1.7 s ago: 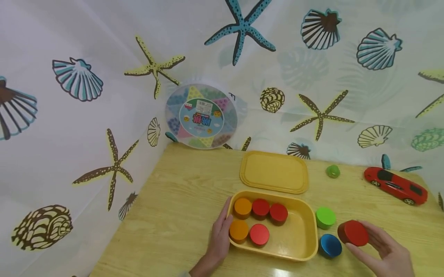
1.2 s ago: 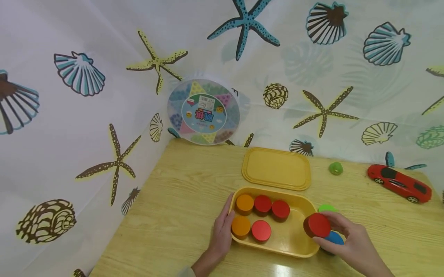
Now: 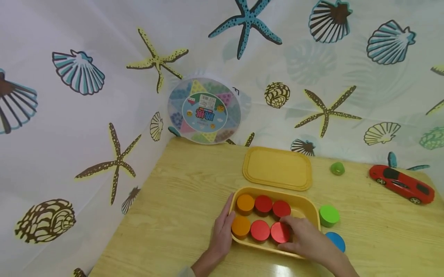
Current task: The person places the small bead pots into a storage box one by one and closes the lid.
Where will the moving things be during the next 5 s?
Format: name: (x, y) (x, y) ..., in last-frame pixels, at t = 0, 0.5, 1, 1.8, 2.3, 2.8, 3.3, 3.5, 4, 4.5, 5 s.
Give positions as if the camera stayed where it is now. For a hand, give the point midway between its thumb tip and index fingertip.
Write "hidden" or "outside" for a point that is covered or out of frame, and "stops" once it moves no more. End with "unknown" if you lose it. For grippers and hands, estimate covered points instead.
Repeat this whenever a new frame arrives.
green round bead pot: (329, 215) (329, 215) (329, 215) (329, 215) (329, 213) (332, 212) (336, 206) (332, 204) (316, 208) (303, 212) (300, 217)
right hand: (260, 226) (287, 199) (312, 197) (305, 202) (306, 203) (308, 202) (311, 197) (309, 195) (292, 200) (282, 205) (278, 209)

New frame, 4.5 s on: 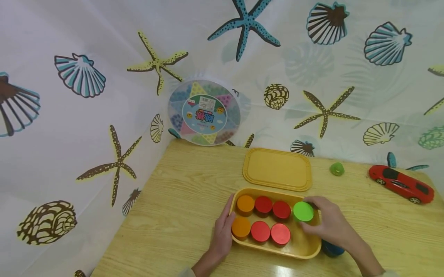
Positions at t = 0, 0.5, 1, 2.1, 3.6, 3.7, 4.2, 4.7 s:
blue round bead pot: (333, 247) (333, 247) (333, 247) (333, 247) (339, 231) (335, 228) (307, 230) (302, 235)
right hand: (282, 206) (278, 210) (279, 206) (309, 228) (311, 218) (308, 215) (284, 221) (278, 227)

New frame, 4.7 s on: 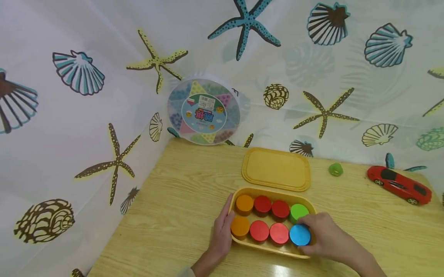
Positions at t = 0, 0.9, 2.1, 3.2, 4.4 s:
yellow storage box lid: (276, 169) (276, 169) (276, 169) (276, 163) (286, 174)
left hand: (219, 194) (219, 194) (210, 161) (230, 153) (231, 144)
right hand: (277, 227) (297, 189) (299, 175) (290, 156) (295, 158)

